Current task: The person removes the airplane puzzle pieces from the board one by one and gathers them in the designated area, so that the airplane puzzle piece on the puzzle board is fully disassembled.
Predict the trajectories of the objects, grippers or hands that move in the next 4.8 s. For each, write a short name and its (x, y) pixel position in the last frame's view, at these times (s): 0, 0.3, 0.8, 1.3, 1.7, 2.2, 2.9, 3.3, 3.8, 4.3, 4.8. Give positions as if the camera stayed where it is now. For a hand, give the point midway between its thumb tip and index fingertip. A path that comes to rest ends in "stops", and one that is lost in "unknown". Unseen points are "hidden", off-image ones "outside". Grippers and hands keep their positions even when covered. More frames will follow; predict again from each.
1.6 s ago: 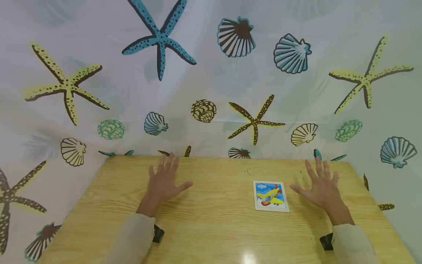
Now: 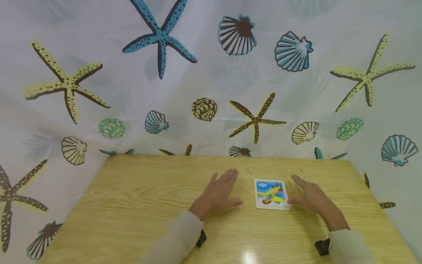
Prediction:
white square airplane puzzle board: (272, 194) (272, 194) (272, 194) (271, 194) (271, 194) (270, 194) (263, 198) (253, 200) (242, 203) (232, 205) (226, 208)
blue corner puzzle piece with cloud: (262, 186) (262, 186) (262, 186) (262, 186) (262, 186) (261, 186) (254, 189) (245, 191) (233, 194) (223, 196) (217, 198)
blue sky edge puzzle piece: (270, 186) (270, 186) (270, 186) (270, 186) (270, 186) (270, 186) (263, 189) (253, 191) (242, 194) (232, 196) (226, 198)
puzzle piece with red and yellow airplane tail: (279, 188) (279, 188) (279, 188) (279, 187) (279, 187) (278, 187) (271, 191) (262, 193) (251, 195) (240, 197) (234, 199)
right hand: (271, 182) (270, 184) (269, 189) (268, 191) (267, 192) (267, 193) (260, 197) (253, 200) (242, 203) (233, 205) (228, 206)

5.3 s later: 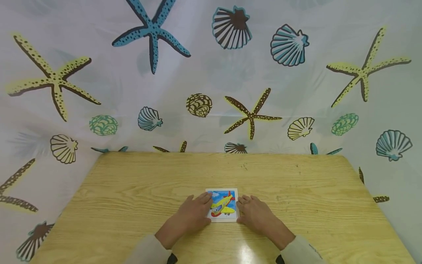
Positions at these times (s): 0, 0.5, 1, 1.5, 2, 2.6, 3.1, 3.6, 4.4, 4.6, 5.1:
left hand: (202, 203) (216, 208) (213, 212) (216, 209) (216, 212) (216, 214) (211, 206) stops
right hand: (223, 204) (223, 204) (224, 205) (211, 189) (202, 186) stops

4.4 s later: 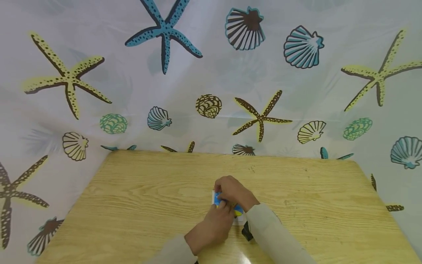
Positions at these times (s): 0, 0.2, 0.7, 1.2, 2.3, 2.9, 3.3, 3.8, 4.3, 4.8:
blue corner puzzle piece with cloud: (218, 198) (217, 198) (219, 198) (220, 197) (253, 191) (273, 197) (275, 198) stops
right hand: (206, 188) (206, 188) (206, 187) (208, 187) (239, 181) (255, 186) (257, 187) (256, 188) (260, 183) (248, 179)

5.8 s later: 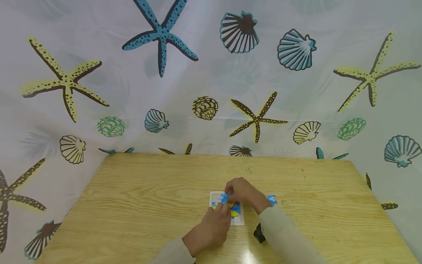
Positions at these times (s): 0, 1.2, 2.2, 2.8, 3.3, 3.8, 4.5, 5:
blue sky edge puzzle piece: (225, 198) (224, 199) (225, 198) (234, 193) (254, 191) (275, 192) (286, 199) (284, 200)
right hand: (214, 191) (214, 192) (214, 188) (223, 183) (241, 181) (258, 183) (268, 188) (267, 190)

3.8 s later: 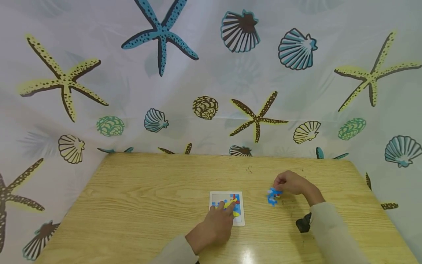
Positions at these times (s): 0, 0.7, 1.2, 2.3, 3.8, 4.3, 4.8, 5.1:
blue sky edge puzzle piece: (275, 192) (286, 199) stops
right hand: (258, 182) (268, 188) (267, 189) (248, 183) (223, 194) (223, 194) (223, 190) (223, 188)

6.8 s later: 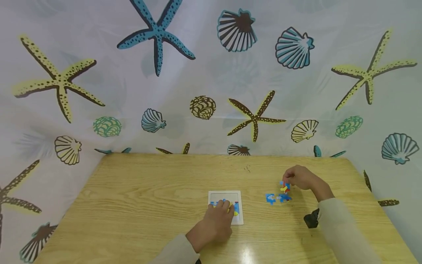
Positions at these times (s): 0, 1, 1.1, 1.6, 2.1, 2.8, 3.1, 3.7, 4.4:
puzzle piece with red and yellow airplane tail: (285, 187) (299, 197) stops
left hand: (220, 208) (219, 208) (219, 208) (219, 208) (219, 209) (219, 211) (220, 212) (225, 219) (225, 219)
right hand: (267, 176) (280, 186) (279, 187) (279, 187) (278, 188) (273, 183) (263, 181) (234, 184) (210, 194)

